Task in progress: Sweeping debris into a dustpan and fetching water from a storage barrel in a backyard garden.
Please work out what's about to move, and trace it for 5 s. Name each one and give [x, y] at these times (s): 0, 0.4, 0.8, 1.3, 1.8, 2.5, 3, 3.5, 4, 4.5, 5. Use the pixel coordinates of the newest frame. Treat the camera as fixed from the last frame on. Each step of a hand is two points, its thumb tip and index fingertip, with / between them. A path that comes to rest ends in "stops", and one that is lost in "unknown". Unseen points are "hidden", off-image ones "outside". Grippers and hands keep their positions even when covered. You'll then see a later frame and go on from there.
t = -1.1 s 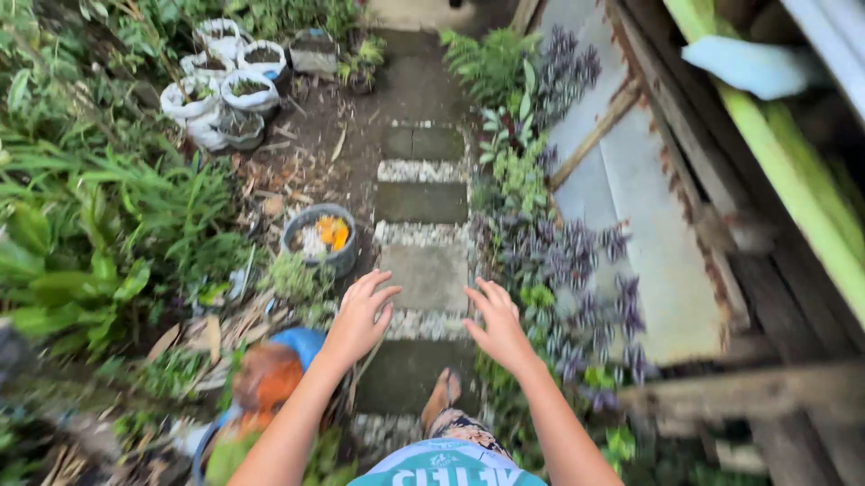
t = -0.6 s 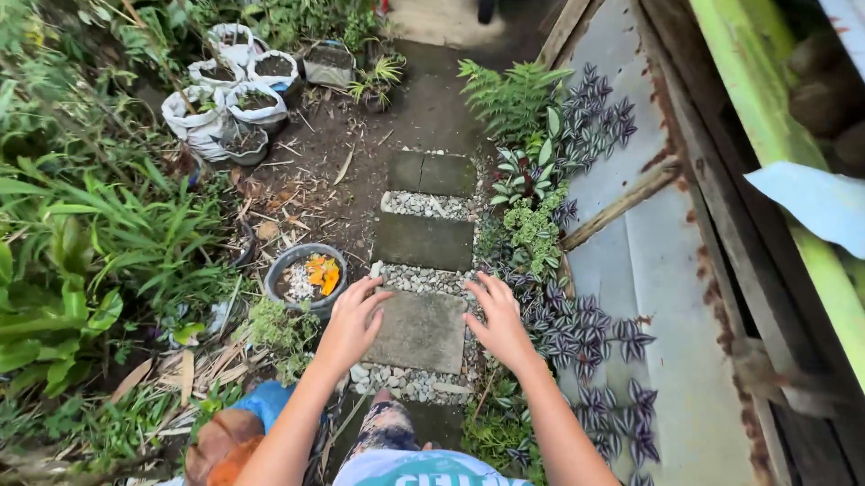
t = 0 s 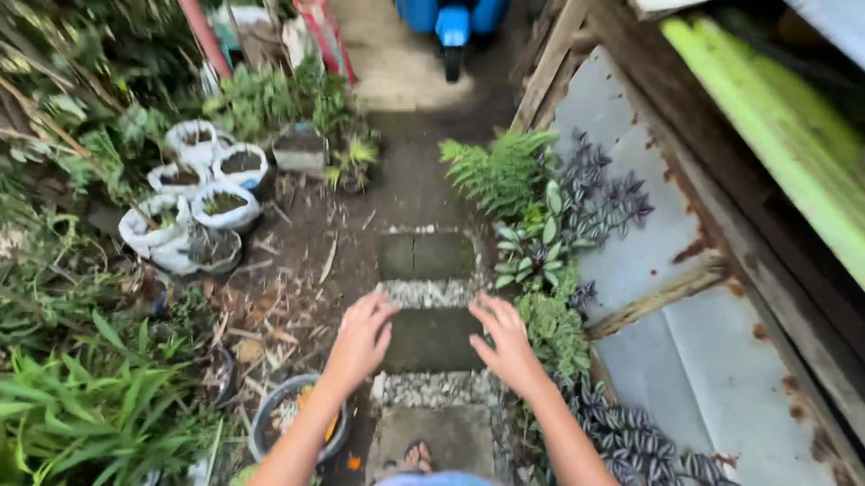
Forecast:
left hand: [388, 326]/[394, 307] [390, 228]/[396, 213] [400, 129]/[401, 117] [405, 101]/[407, 93] [393, 37]/[395, 30] outside outside outside outside stops
right hand: [473, 344]/[472, 310] [450, 246]/[449, 221] [454, 147]/[451, 125] [458, 107]/[456, 90] [435, 52]/[435, 36] [432, 4]/outside outside outside outside stops

